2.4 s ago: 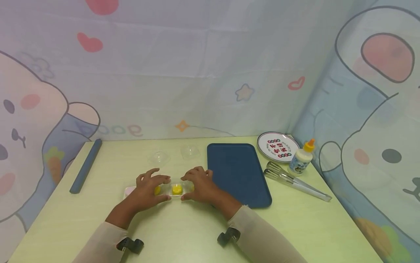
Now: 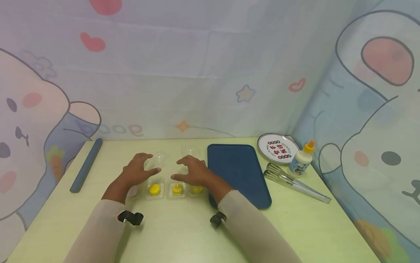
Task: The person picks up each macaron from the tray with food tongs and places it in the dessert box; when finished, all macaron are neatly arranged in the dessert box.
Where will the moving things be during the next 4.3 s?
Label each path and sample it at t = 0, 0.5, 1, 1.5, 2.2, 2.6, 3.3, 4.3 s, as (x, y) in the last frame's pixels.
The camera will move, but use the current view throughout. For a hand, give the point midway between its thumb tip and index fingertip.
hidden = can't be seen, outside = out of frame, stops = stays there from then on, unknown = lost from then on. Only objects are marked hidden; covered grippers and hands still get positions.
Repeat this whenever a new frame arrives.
right hand: (176, 167) (171, 164) (168, 164) (166, 162) (169, 158) (172, 158) (169, 163) (164, 160)

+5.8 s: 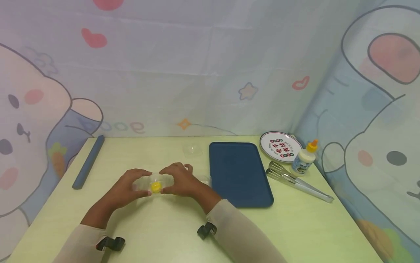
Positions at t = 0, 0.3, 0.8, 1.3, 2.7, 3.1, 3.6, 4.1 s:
left hand: (154, 181) (154, 182) (155, 183) (155, 182) (167, 164) (171, 157) (177, 153) (185, 152)
right hand: (162, 179) (162, 180) (163, 181) (163, 182) (173, 167) (181, 160) (189, 154) (192, 151)

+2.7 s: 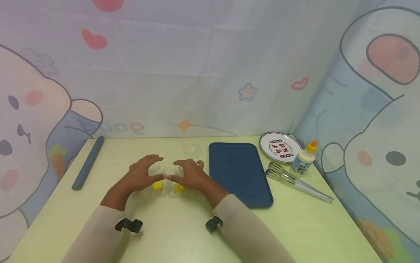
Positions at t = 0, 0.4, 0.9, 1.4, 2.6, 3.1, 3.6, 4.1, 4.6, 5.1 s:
clear plastic dome lid: (192, 150) (192, 150) (192, 150) (192, 150) (190, 152) (186, 154) (183, 153) (181, 156) (180, 156) (176, 158)
left hand: (166, 165) (170, 158) (176, 153) (184, 153) (183, 154) (177, 151) (174, 151) (174, 151) (174, 153) (171, 155)
right hand: (172, 167) (181, 160) (189, 155) (192, 152) (199, 152) (195, 153) (192, 151) (188, 152) (186, 151) (182, 154)

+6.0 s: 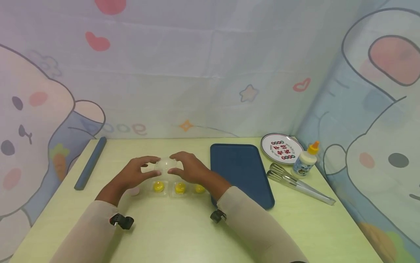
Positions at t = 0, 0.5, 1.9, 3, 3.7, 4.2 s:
clear plastic dome lid: (165, 165) (151, 171) (134, 185) stops
left hand: (162, 164) (150, 169) (133, 181) stops
right hand: (171, 162) (159, 167) (142, 181) (141, 186) (142, 184) (145, 181)

